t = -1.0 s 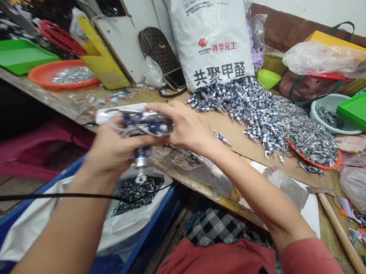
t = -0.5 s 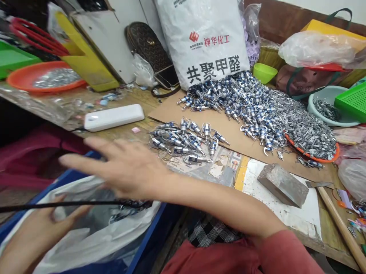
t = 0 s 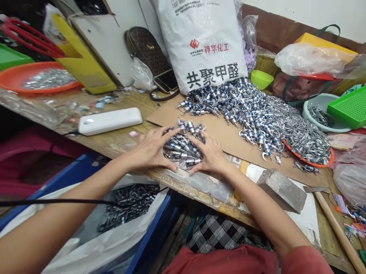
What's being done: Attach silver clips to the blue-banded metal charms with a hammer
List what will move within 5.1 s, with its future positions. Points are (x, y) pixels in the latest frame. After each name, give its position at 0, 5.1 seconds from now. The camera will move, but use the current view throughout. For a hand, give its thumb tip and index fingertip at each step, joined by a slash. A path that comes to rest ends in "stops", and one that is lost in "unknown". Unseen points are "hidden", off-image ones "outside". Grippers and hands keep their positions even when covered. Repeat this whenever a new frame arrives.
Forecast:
right hand: (188, 179)/(187, 140) (311, 191)/(300, 182)

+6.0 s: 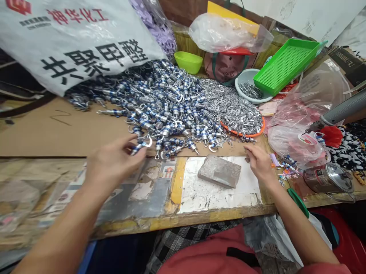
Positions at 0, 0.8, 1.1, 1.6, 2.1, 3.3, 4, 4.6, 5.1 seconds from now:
blue-banded metal charm: (139, 145) (216, 192) (216, 197) (222, 199) (222, 196) (218, 195) (221, 200) (225, 201) (230, 202)
left hand: (147, 146)/(136, 136) (219, 196)/(219, 183) (219, 197)/(224, 190) (216, 197)/(221, 197) (224, 202)/(217, 182) (220, 198)/(214, 175) (219, 205)/(225, 187) (219, 204)/(222, 201) (222, 205)/(224, 202)
right hand: (249, 150)/(243, 146) (226, 192)/(219, 192) (226, 199)/(219, 197) (233, 207)/(223, 202) (229, 203)/(224, 197) (227, 192)/(223, 172) (234, 199)/(225, 196) (232, 204)/(226, 200) (235, 207)/(238, 208)

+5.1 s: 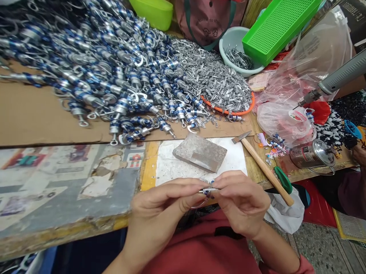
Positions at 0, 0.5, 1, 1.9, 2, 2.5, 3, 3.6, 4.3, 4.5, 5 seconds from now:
blue-banded metal charm: (209, 191) (210, 184) (209, 187) (209, 187) (207, 184) (204, 174) (201, 171) stops
wooden-handled hammer: (264, 167) (264, 167) (264, 167) (264, 167) (264, 167) (264, 167) (264, 167) (264, 167) (248, 168) (245, 169) (256, 154)
left hand: (201, 193)/(200, 192) (199, 189)/(206, 185) (196, 187)/(206, 186) (210, 197)/(196, 161) (204, 185)/(189, 156) (204, 171)/(181, 146) (201, 169)/(175, 145) (202, 170)/(177, 146) (201, 171)/(176, 146) (202, 171)/(175, 146) (200, 171)/(194, 155)
right hand: (217, 195)/(218, 198) (215, 191)/(221, 188) (215, 192)/(224, 186) (211, 180)/(224, 164) (214, 158)/(220, 152) (223, 126)/(216, 123) (209, 167)/(203, 172) (223, 151)/(218, 152) (252, 182)/(232, 165) (249, 184)/(230, 167) (242, 143)/(239, 137)

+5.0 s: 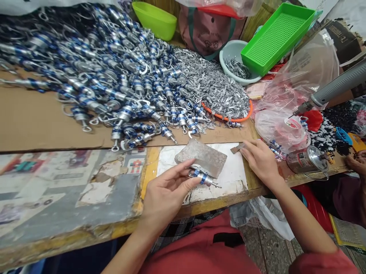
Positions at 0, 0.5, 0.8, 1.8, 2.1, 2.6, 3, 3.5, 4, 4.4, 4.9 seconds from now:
blue-banded metal charm: (202, 177) (206, 177) (201, 173) (204, 185) (205, 187) (206, 180) stops
wooden-handled hammer: (254, 160) (258, 167) (261, 175) (261, 175) (261, 175) (261, 175) (261, 175) (261, 175) (256, 169) (240, 175) (258, 172)
left hand: (201, 176)/(194, 161) (201, 179)/(205, 174) (202, 176)/(202, 158) (203, 184)/(202, 187) (204, 185)/(203, 188) (205, 178)/(190, 155) (205, 176)/(185, 153) (205, 178)/(184, 152) (205, 178)/(184, 153) (206, 177)/(184, 151) (206, 177)/(194, 161)
right hand: (241, 148)/(237, 143) (215, 134)/(209, 134) (207, 171)/(199, 175) (217, 197)/(205, 196) (217, 189)/(206, 192) (209, 135)/(206, 137) (211, 128)/(206, 129) (204, 171)/(196, 175) (251, 165)/(253, 155) (251, 185)/(237, 167) (254, 178)/(250, 161)

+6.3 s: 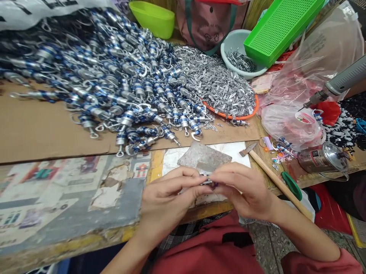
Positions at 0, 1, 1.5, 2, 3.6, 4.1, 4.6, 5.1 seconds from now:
blue-banded metal charm: (209, 183) (209, 181) (211, 182) (207, 182) (23, 208) stops
blue-banded metal charm: hidden hidden hidden hidden (142, 143) (159, 139) (159, 155) (180, 173)
left hand: (208, 184)/(210, 183) (214, 189)/(200, 162) (214, 187)/(194, 157) (214, 187)/(197, 157) (142, 157)/(135, 142) (152, 141)/(152, 122) (162, 157)/(162, 152) (176, 178)/(175, 155)
right hand: (221, 188)/(210, 186) (222, 142)/(216, 143) (221, 150)/(216, 151) (205, 170)/(199, 168) (222, 133)/(216, 133) (226, 127)/(221, 128) (235, 144)/(231, 146) (231, 146)/(227, 147)

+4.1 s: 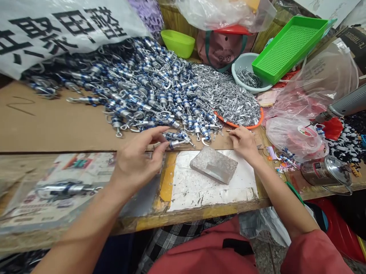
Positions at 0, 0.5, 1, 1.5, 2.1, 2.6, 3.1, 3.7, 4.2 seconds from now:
blue-banded metal charm: (174, 142) (172, 156) (192, 172) (217, 178) (216, 183) (217, 192) (219, 191) (218, 188) (217, 183)
left hand: (169, 143)/(171, 127) (174, 158)/(175, 154) (188, 176)/(190, 156) (213, 180)/(210, 152) (213, 184)/(221, 178) (211, 190)/(214, 189) (216, 185)/(215, 182) (217, 185)/(200, 158) (216, 182)/(196, 156)
right hand: (232, 135)/(227, 136) (239, 151)/(236, 152) (237, 152)/(234, 152) (215, 173)/(210, 176) (219, 182)/(216, 186) (229, 200)/(215, 200) (226, 198)/(218, 192) (226, 134)/(220, 135) (229, 172)/(219, 180)

